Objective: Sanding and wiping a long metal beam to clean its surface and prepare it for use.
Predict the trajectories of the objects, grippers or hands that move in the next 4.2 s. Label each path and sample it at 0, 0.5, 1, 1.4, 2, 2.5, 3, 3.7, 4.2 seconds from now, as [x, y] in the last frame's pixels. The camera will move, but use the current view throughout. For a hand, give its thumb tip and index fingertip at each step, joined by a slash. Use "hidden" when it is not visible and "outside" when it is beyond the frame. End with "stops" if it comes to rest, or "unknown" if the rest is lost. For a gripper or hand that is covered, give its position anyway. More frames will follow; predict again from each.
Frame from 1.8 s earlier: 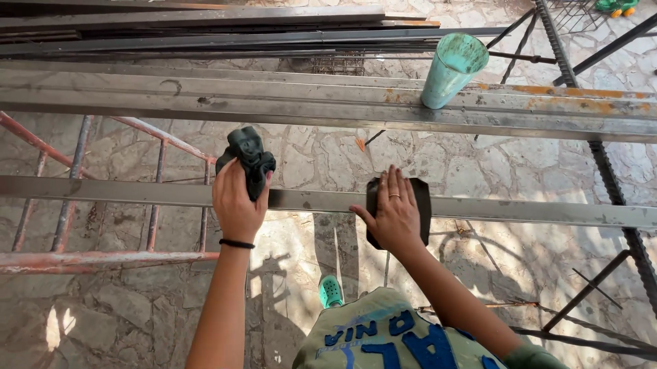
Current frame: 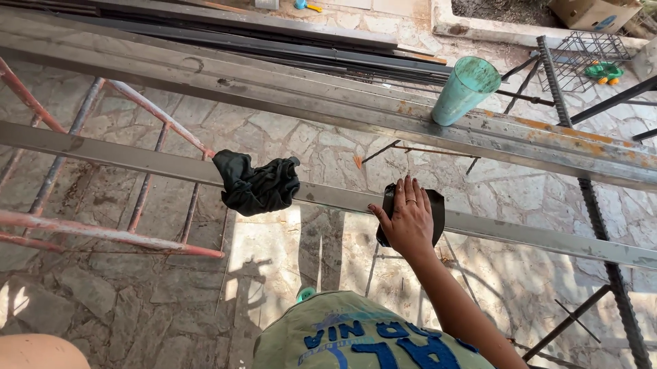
black sandpaper sheet: [411, 215] [409, 213] [432, 212] [388, 215] [472, 226] [377, 218] [415, 229] [381, 210] [485, 222]
right hand: [368, 207]/[400, 181] [367, 203]/[400, 178] [392, 199]/[423, 179] [348, 184]/[386, 169] [437, 196]/[479, 194] [336, 211]/[371, 181] [372, 230]/[415, 197] [354, 202]/[367, 188] [441, 205]/[487, 204]

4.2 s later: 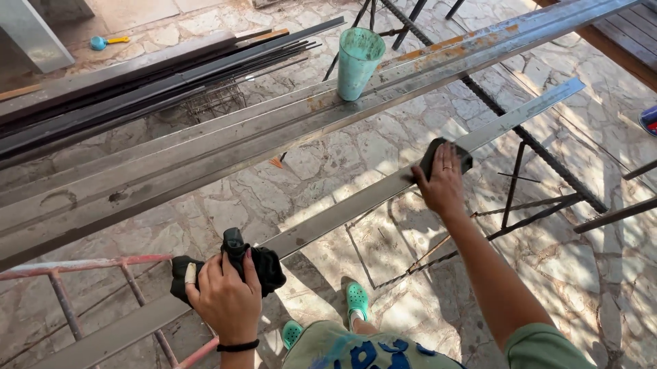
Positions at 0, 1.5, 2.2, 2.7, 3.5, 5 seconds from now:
crumpled dark cloth rag: [236, 269] [230, 273] [222, 269] [231, 273] [213, 291] [129, 312]
black sandpaper sheet: [443, 163] [383, 204] [459, 146] [436, 155] [417, 187] [328, 223]
left hand: [248, 255]/[229, 257] [235, 255]/[222, 266] [229, 254]/[216, 267] [237, 253]/[222, 264] [192, 304]/[197, 295] [107, 298]/[117, 319]
right hand: [405, 173]/[432, 148] [359, 243]/[372, 184] [419, 156]/[443, 132] [396, 171]/[424, 138] [373, 223]/[397, 173] [277, 271]/[308, 211]

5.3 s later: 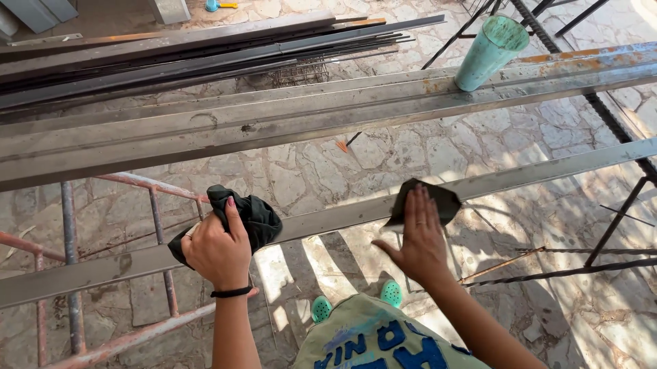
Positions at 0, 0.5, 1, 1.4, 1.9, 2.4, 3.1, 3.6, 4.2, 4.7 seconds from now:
crumpled dark cloth rag: [235, 222] [235, 222] [235, 224] [234, 222] [236, 221] [232, 222] [233, 223] [229, 223] [224, 225] [218, 225]
black sandpaper sheet: [424, 205] [388, 204] [371, 227] [377, 219] [420, 196] [443, 185] [458, 200] [508, 176] [468, 195] [494, 194]
left hand: [228, 203]/[229, 223] [228, 203]/[228, 224] [227, 203]/[228, 222] [226, 202]/[227, 223] [222, 201]/[225, 224] [217, 202]/[220, 223] [217, 201]/[219, 225] [215, 200]/[216, 230] [205, 200]/[208, 235] [199, 201]/[204, 238]
right hand: [357, 248]/[398, 195] [332, 250]/[372, 189] [323, 274]/[356, 205] [327, 268]/[361, 200] [358, 242]/[394, 181] [386, 219]/[423, 166] [411, 251]/[436, 190] [450, 204]/[485, 159] [422, 224]/[456, 168] [451, 228]/[482, 175]

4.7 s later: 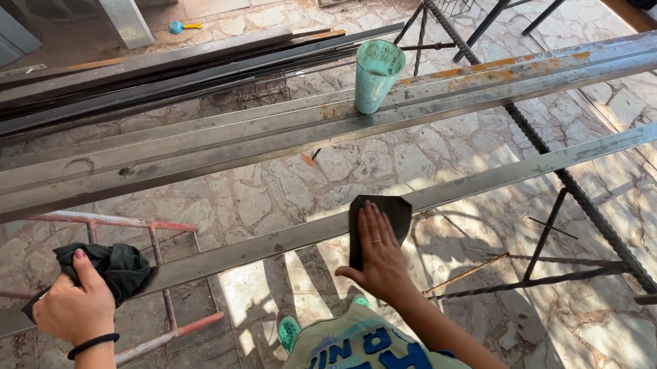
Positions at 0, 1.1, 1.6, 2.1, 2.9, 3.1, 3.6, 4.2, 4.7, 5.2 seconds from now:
black sandpaper sheet: [379, 227] [488, 184] [422, 204] [514, 165] [217, 274] [314, 229] [282, 237] [246, 268] [295, 238] [291, 232]
right hand: [337, 265]/[367, 207] [439, 211]/[472, 170] [380, 248]/[405, 187] [477, 176]/[509, 147] [178, 341]/[201, 261] [257, 250]/[302, 208] [233, 265]/[268, 218] [207, 316]/[238, 249] [246, 275]/[279, 221] [242, 266]/[275, 211]

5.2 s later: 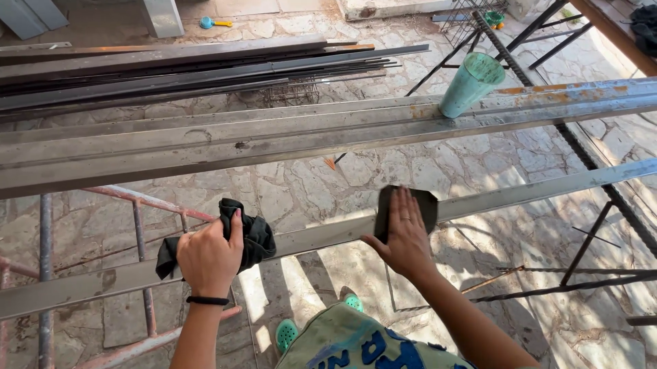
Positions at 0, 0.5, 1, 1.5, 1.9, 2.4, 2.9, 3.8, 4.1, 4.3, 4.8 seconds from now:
crumpled dark cloth rag: [230, 241] [230, 243] [228, 238] [227, 237] [224, 238] [211, 241] [199, 237] [200, 239] [197, 244] [205, 244] [228, 242]
black sandpaper sheet: [406, 213] [384, 217] [408, 211] [418, 217] [459, 200] [470, 204] [500, 199] [587, 183] [486, 218] [574, 187] [389, 220]
left hand: [239, 215]/[224, 249] [236, 215]/[225, 246] [233, 214]/[222, 246] [227, 212]/[218, 246] [219, 214]/[211, 250] [201, 213]/[195, 247] [182, 207]/[186, 235] [184, 208]/[183, 226] [183, 214]/[185, 241] [190, 218]/[180, 247] [221, 215]/[215, 243]
right hand: [354, 242]/[387, 194] [335, 253]/[366, 197] [363, 244]/[398, 193] [378, 236]/[413, 191] [417, 211]/[449, 177] [437, 219]/[462, 179] [462, 211]/[494, 178] [544, 172]/[570, 161] [456, 254]/[475, 203] [538, 192]/[555, 170] [346, 267]/[367, 201]

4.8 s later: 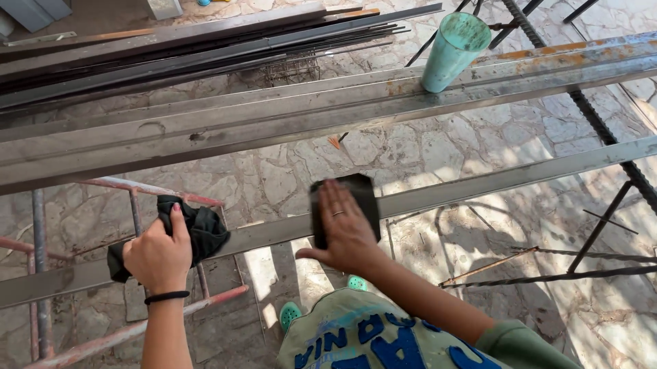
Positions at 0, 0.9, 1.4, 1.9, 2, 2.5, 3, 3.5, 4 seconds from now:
crumpled dark cloth rag: [183, 235] [185, 228] [184, 232] [183, 230] [183, 229] [183, 232] [183, 229] [179, 232] [342, 233]
black sandpaper sheet: [345, 210] [307, 223] [286, 248] [324, 229] [346, 209] [316, 211] [287, 229] [291, 236] hidden
left hand: [171, 208]/[170, 236] [188, 210]/[185, 227] [187, 210]/[185, 229] [186, 211]/[185, 228] [186, 210]/[185, 228] [186, 210]/[183, 228] [184, 208]/[183, 228] [172, 209]/[171, 228] [397, 300]/[395, 246]
right hand: [297, 261]/[322, 190] [254, 264]/[294, 201] [241, 290]/[277, 223] [273, 263]/[313, 209] [284, 235]/[327, 190] [259, 245]/[300, 188] [243, 282]/[272, 208] [245, 297]/[267, 219] [424, 196]/[347, 187]

